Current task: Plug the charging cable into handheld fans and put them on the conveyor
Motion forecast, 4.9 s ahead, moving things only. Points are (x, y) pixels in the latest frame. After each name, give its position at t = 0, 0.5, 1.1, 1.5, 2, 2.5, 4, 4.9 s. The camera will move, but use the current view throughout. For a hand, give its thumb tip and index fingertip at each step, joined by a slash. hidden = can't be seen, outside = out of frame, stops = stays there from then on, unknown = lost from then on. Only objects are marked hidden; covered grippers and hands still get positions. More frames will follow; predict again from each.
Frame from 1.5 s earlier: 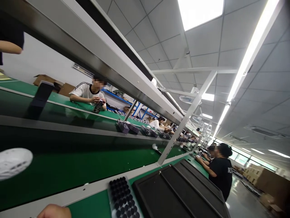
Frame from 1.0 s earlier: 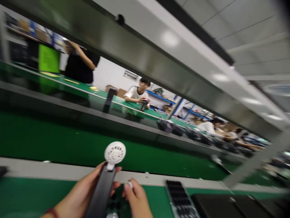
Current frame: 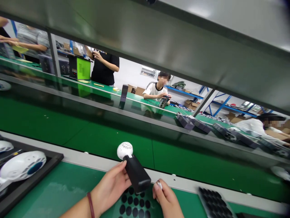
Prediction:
handheld fan with white head: (134, 168) (128, 181) (133, 179) (135, 178) (135, 180) (135, 180) (138, 183) (137, 183)
white charging cable: (159, 185) (152, 194) (148, 190) (151, 188) (148, 190) (151, 190) (148, 176) (148, 180)
left hand: (127, 160)/(134, 161) (127, 160)/(137, 173) (135, 165)/(135, 163) (133, 164)/(135, 162) (133, 165)/(135, 163) (132, 165)/(134, 164) (136, 169)/(138, 162) (136, 170)/(138, 164)
right hand: (155, 183)/(156, 197) (148, 197)/(142, 184) (149, 199)/(140, 186) (148, 198)/(143, 193) (148, 197)/(141, 191) (146, 197)/(144, 194) (142, 175)/(140, 175) (141, 176)/(142, 179)

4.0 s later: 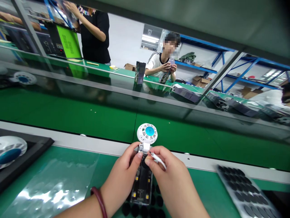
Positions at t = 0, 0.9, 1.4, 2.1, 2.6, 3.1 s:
handheld fan with white head: (144, 166) (144, 166) (143, 166) (142, 162) (133, 162) (135, 164)
white charging cable: (157, 159) (157, 163) (157, 164) (158, 163) (158, 161) (151, 167)
round black sticker: hidden (145, 163) (144, 163) (142, 159) (133, 155) hidden
left hand: (141, 151)/(143, 143) (141, 152)/(143, 145) (140, 150)/(144, 144) (138, 149)/(139, 142) (134, 149)/(136, 146) (137, 155)/(141, 153)
right hand: (149, 158)/(146, 158) (148, 159)/(149, 162) (149, 159)/(151, 164) (150, 155)/(153, 155) (159, 158)/(152, 166) (153, 170)/(149, 167)

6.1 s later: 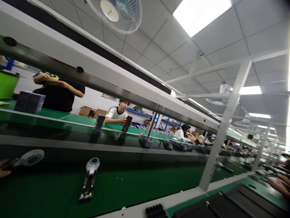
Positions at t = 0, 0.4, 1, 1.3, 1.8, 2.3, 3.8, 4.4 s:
handheld fan with white head: hidden (57, 165) outside outside outside outside outside outside

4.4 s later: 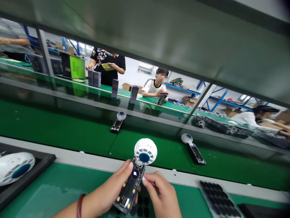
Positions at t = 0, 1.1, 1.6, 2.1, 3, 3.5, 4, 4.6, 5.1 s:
handheld fan with white head: (135, 177) (123, 122) stops
handheld fan with white head: (118, 122) (131, 122) (137, 137) (129, 173) (132, 181) (131, 183) (131, 183) (129, 187) (124, 187)
white charging cable: (145, 179) hidden (147, 178) (149, 180) (140, 190) (136, 196) (139, 203) (142, 194) (142, 186)
round black sticker: hidden hidden (139, 180) (139, 179) (130, 188) (130, 190) (130, 187) (128, 189) hidden
left hand: (133, 163)/(137, 172) (140, 124)/(139, 122) (134, 133)/(138, 140) (135, 197)/(126, 168) (133, 203)/(127, 169) (134, 203)/(129, 170) (132, 203)/(128, 170) (131, 185)/(128, 170) (125, 178)/(129, 171)

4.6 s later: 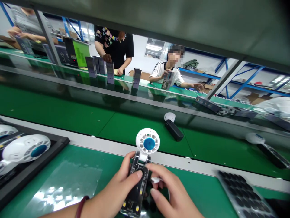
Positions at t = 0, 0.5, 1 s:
white charging cable: (155, 180) (154, 172) (151, 177)
left hand: (143, 170)/(139, 155) (136, 163)/(139, 156) (139, 164)/(140, 156)
right hand: (154, 188)/(147, 168) (153, 174)/(152, 175) (150, 178)/(148, 182)

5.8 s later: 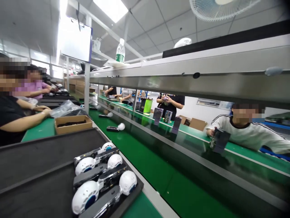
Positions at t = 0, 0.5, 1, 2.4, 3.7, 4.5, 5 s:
handheld fan with white head: (116, 128) (116, 128) (116, 128) (116, 128) (116, 128) (116, 128) (139, 148)

